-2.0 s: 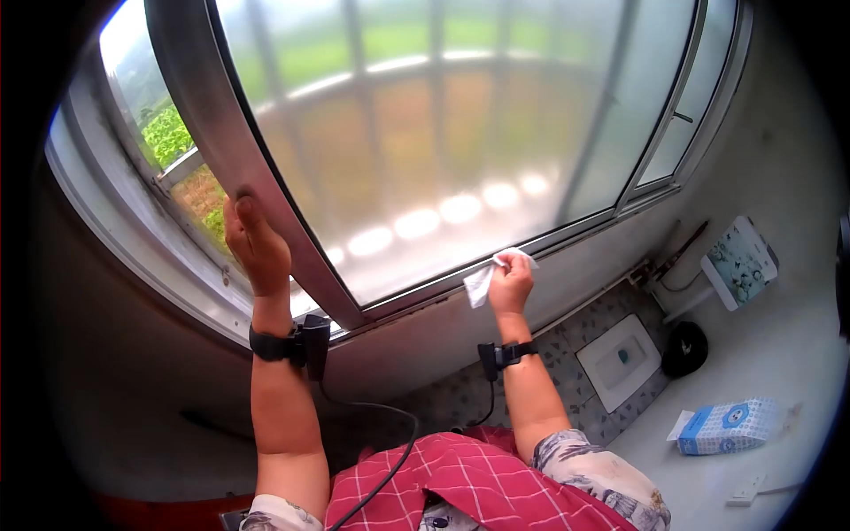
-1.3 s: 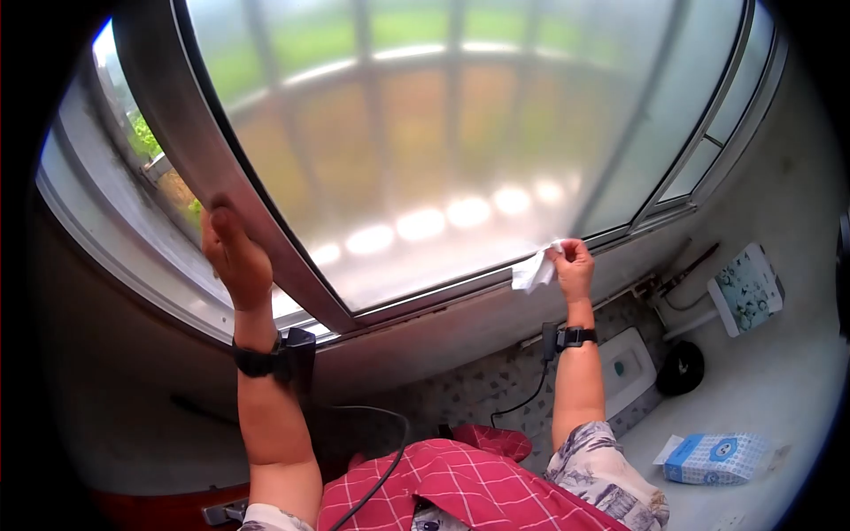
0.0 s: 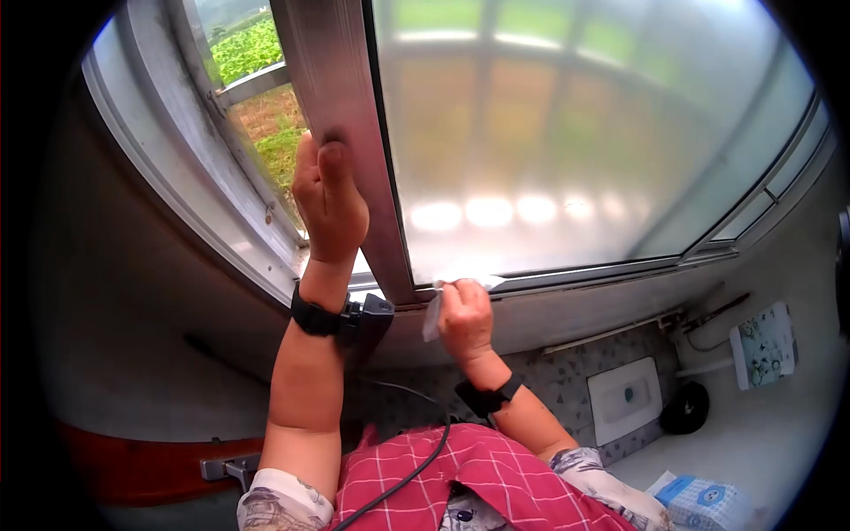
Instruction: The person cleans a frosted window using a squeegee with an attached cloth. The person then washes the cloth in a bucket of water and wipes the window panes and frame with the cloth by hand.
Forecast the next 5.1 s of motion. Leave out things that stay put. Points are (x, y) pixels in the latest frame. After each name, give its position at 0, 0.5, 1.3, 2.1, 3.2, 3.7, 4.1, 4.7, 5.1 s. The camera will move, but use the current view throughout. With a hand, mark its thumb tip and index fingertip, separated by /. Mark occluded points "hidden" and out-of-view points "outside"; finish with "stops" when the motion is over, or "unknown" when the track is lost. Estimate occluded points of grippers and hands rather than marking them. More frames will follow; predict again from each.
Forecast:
white cloth wipe: (438, 308) (483, 306) (424, 327) (444, 359) (411, 346) (413, 346) (451, 329) hidden hidden
frosted sliding window pane: (564, 73) (590, 74) (571, 67) (570, 66) (574, 49) outside outside hidden outside
left hand: (332, 143)/(348, 151) (335, 137)/(354, 142) (351, 138)/(357, 139) (344, 139)/(362, 145) (349, 138)/(363, 140) (353, 142)/(355, 139) (357, 144)/(355, 140) (356, 145)/(363, 143) (359, 148)/(362, 148)
right hand: (448, 294)/(447, 288) (507, 281)/(508, 279) (436, 304)/(442, 300) (450, 330)/(457, 328) (417, 298)/(425, 303) (418, 300)/(429, 304) (459, 290)/(468, 287) unknown

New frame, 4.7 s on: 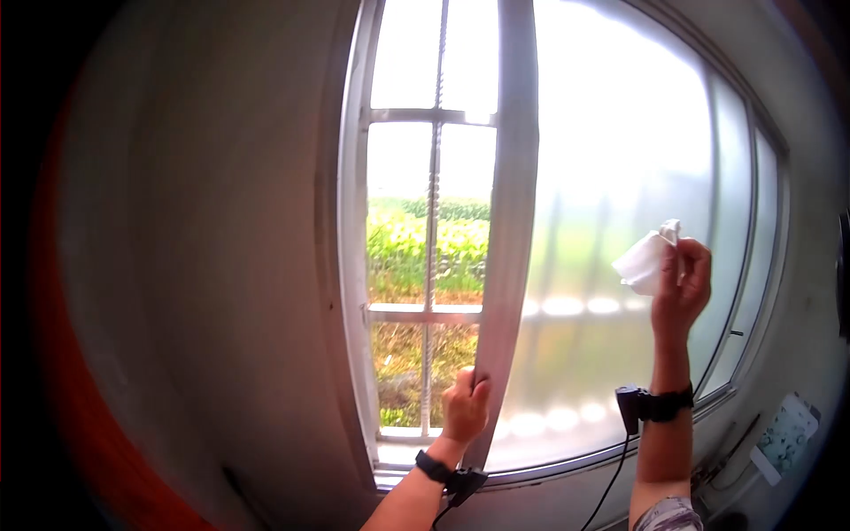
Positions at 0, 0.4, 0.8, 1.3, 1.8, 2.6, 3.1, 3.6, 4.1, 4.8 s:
white cloth wipe: (645, 260) (638, 185) (694, 170) (588, 197) (715, 284) (725, 237) (606, 55) (610, 36) (718, 128) outside
frosted sliding window pane: (637, 239) (637, 241) (632, 243) (636, 243) (628, 253) (618, 253) (631, 240) (615, 238) (583, 232) (555, 234)
left hand: (487, 376)/(482, 374) (487, 377)/(482, 377) (485, 377)/(481, 377) (488, 376)/(485, 372) (477, 377)/(474, 375) (459, 379)/(460, 379) (477, 378)/(476, 378) (447, 380)/(446, 384) (401, 379)/(401, 376) (394, 391)/(390, 392)
right hand: (672, 246)/(677, 243) (576, 193)/(598, 160) (657, 171)/(668, 143) (539, 238)/(557, 185) (702, 279)/(714, 265) (709, 231)/(721, 216) (574, 68)/(571, 44) (598, 51)/(604, 27) (686, 101)/(695, 91) outside

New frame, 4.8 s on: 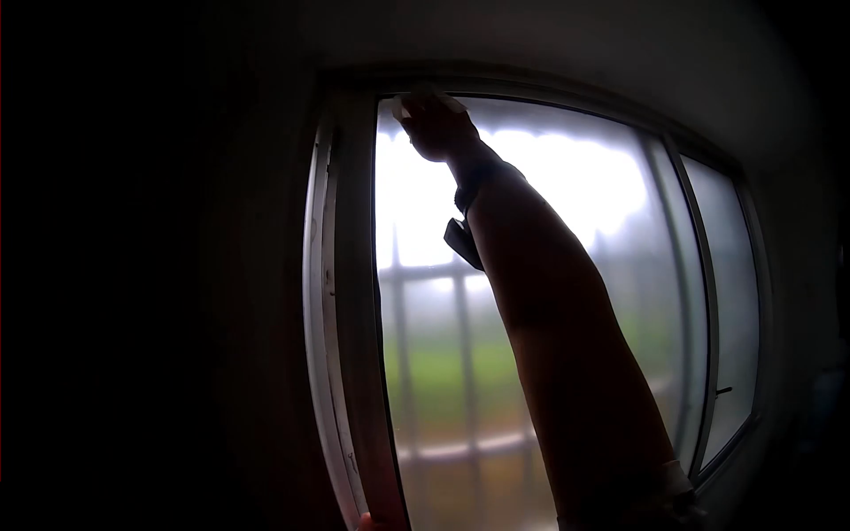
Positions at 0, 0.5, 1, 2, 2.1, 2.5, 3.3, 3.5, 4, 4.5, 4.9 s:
white cloth wipe: (422, 104) (599, 131) (636, 151) (682, 216) (679, 208) (461, 132) (489, 409) (470, 181) outside (547, 326) (519, 498)
frosted sliding window pane: (525, 358) (528, 348) (529, 345) (553, 351) (564, 357) (576, 363) (584, 371) (580, 374) (573, 395) (567, 408) (571, 424)
left hand: (394, 527)/(391, 528) (364, 521)/(354, 521) (383, 530)/(374, 527) outside/(396, 528) outside outside outside stops
right hand: (405, 119)/(404, 100) (584, 139)/(585, 120) (597, 152)/(599, 133) (654, 206)/(661, 190) (646, 205)/(650, 184) (405, 159)/(407, 132) (476, 466)/(455, 429) (458, 234)/(453, 190) outside (552, 373)/(543, 343) outside/(490, 518)

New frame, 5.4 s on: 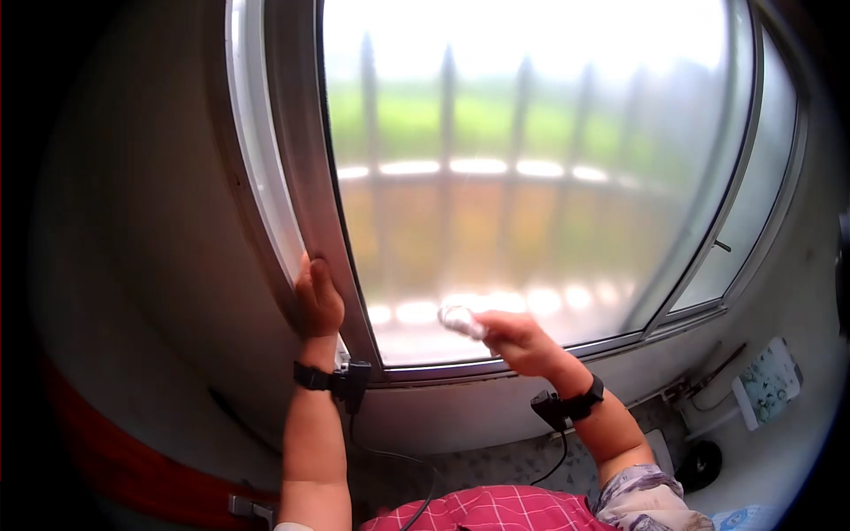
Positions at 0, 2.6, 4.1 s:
white cloth wipe: (461, 321) (701, 113) hidden
frosted sliding window pane: (531, 133) (514, 64) (503, 53)
left hand: (315, 259)/(330, 253) (259, 207)/(258, 205) (300, 222)/(291, 223)
right hand: (489, 334)/(464, 324) (674, 130)/(699, 111) outside

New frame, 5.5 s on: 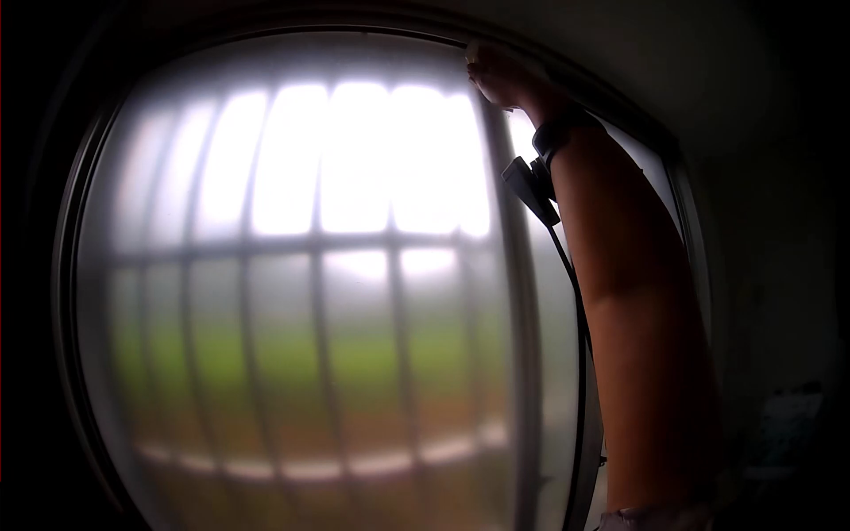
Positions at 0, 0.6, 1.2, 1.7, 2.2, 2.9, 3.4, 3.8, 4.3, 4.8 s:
white cloth wipe: (475, 56) (518, 65) (599, 344) (624, 478) (633, 425) (590, 357) (563, 344) (539, 158) (310, 86) (542, 101)
frosted sliding window pane: hidden (318, 353) (348, 356) (337, 349) (337, 345) (335, 349) (331, 345) (336, 356) (321, 343) (325, 345)
right hand: (459, 68)/(473, 70) (505, 87)/(512, 71) (577, 381)/(589, 337) (647, 442)/(621, 448) (662, 383)/(629, 383) (596, 328)/(612, 326) (574, 346)/(569, 320) (537, 146)/(543, 138) (259, 58)/(265, 53) (545, 95)/(545, 86)

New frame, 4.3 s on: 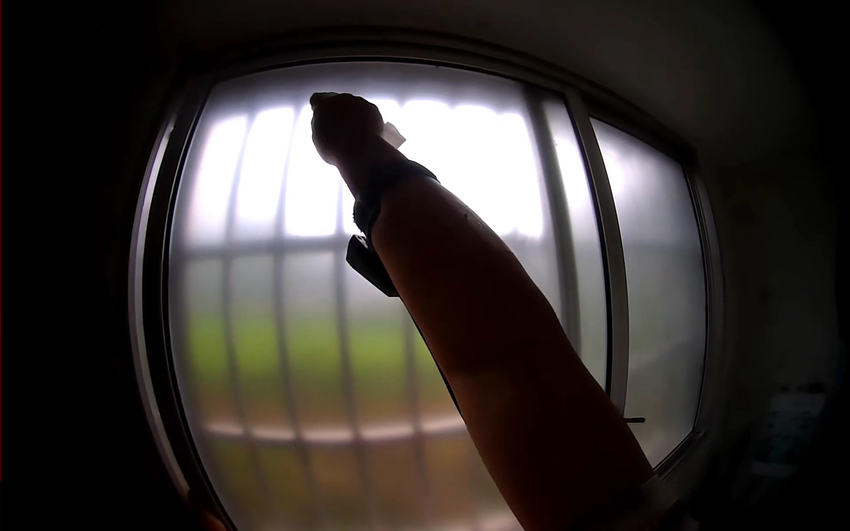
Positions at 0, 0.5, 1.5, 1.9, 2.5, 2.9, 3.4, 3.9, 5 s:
white cloth wipe: (390, 134) (568, 139) (276, 107) (573, 141) (245, 124) (525, 156) (372, 226) (589, 260) (405, 452)
frosted sliding window pane: (379, 332) (386, 333) (383, 343) (393, 328) (382, 329) (386, 329) (392, 333) (388, 329) (394, 349)
left hand: (198, 491)/(187, 481) (189, 496)/(198, 487) (210, 506)/(215, 504) (195, 497)/(198, 484) (188, 487)/(193, 479) (187, 486)/(189, 477) (189, 484)/(191, 475) (182, 483)/(185, 474) (182, 480)/(182, 474)
right hand: (346, 109)/(349, 103) (571, 134)/(571, 125) (277, 84)/(286, 88) (571, 135)/(572, 128) (247, 132)/(262, 132) (528, 142)/(530, 133) (384, 259)/(383, 223) (585, 272)/(602, 243) (418, 468)/(402, 438)

